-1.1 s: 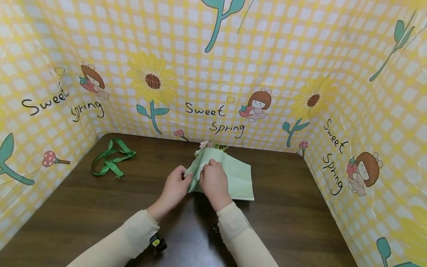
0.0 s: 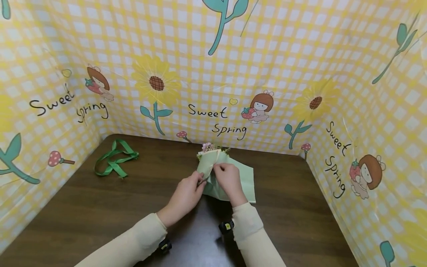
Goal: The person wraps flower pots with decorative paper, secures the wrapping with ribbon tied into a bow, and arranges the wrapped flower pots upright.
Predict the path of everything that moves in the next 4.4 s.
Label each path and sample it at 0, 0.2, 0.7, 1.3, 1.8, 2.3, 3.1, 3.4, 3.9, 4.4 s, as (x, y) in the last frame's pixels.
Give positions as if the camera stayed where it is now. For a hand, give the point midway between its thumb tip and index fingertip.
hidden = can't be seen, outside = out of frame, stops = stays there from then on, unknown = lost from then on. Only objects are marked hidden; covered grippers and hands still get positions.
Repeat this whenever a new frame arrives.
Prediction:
left hand: (199, 181) (201, 185) (206, 182) (201, 178) (201, 177) (205, 174) (203, 170) (204, 173) stops
right hand: (208, 170) (207, 168) (209, 171) (209, 173) (209, 173) (209, 172) (198, 192) (191, 192) (188, 193) (187, 198)

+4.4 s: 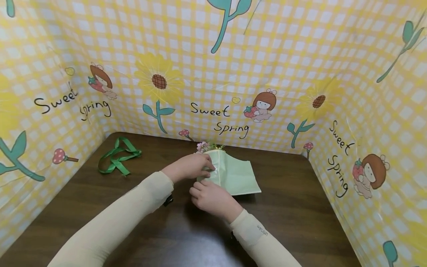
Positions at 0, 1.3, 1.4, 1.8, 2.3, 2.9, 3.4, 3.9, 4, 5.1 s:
light green wrapping paper: (223, 173) (222, 175) (222, 175) (224, 175) (224, 175) (223, 175) (221, 175) (219, 174) (218, 174) (213, 176)
right hand: (190, 196) (230, 168) (240, 170) (248, 182) (247, 183) (247, 179) (242, 170) (231, 164) (229, 163) (209, 163)

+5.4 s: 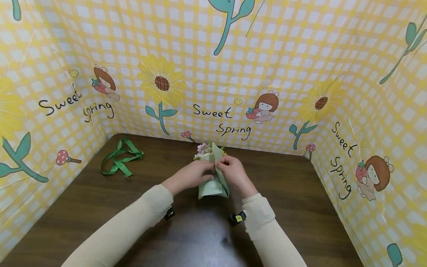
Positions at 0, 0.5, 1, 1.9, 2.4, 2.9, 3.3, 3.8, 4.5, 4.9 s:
light green wrapping paper: (216, 177) (214, 177) (212, 177) (212, 168) (212, 168) (211, 171) (212, 174) (213, 175) stops
left hand: (208, 175) (205, 177) (203, 175) (201, 166) (197, 172) (200, 170) (204, 169) stops
right hand: (210, 164) (209, 165) (205, 166) (202, 174) (200, 177) (202, 175) (206, 183) (207, 189) (214, 190) (221, 195)

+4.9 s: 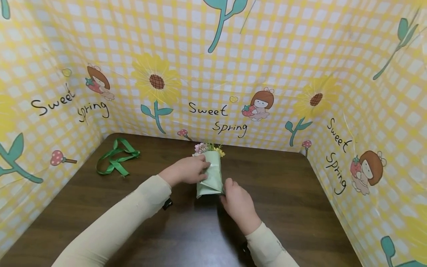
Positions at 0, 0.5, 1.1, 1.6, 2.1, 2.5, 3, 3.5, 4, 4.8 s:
right hand: (217, 193) (219, 190) (212, 186) (209, 190) (203, 193) (202, 191) (208, 172) (206, 174) (221, 196) (221, 197)

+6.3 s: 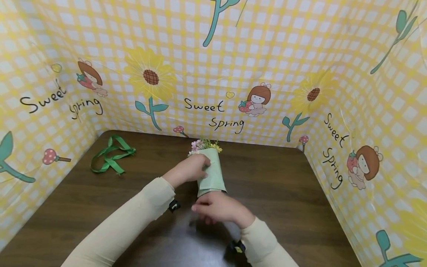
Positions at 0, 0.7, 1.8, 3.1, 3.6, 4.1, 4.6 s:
light green wrapping paper: (211, 172) (210, 173) (209, 183) (208, 182) (207, 188) (207, 193) (208, 192)
pot of pink and yellow flowers: (206, 145) (209, 146) (210, 152) (212, 153) (210, 157) stops
green satin ribbon: (113, 155) (113, 155) (113, 155) hidden (116, 153) (123, 151) (154, 138)
left hand: (202, 169) (201, 173) (199, 183) unknown
right hand: (189, 205) (208, 174) (200, 177) (200, 178) (199, 184) (198, 189) (198, 188)

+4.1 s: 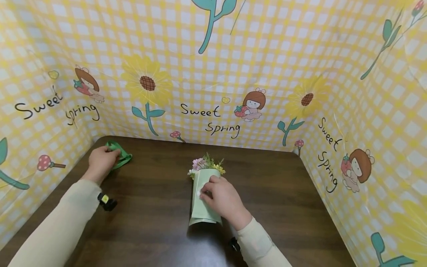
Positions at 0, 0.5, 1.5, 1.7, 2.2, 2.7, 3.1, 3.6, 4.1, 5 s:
green satin ribbon: (119, 156) (150, 142) (169, 153) (169, 153) (171, 153) (184, 155) (189, 153) (193, 155) stops
left hand: (117, 151) (214, 132) (198, 195) (197, 196) (197, 196) (197, 197) (197, 197) (198, 197) (198, 196) (194, 196)
right hand: (195, 193) (194, 193) (200, 191) (210, 178) (217, 159) (236, 136) (252, 156) (260, 173) (241, 175) (206, 190)

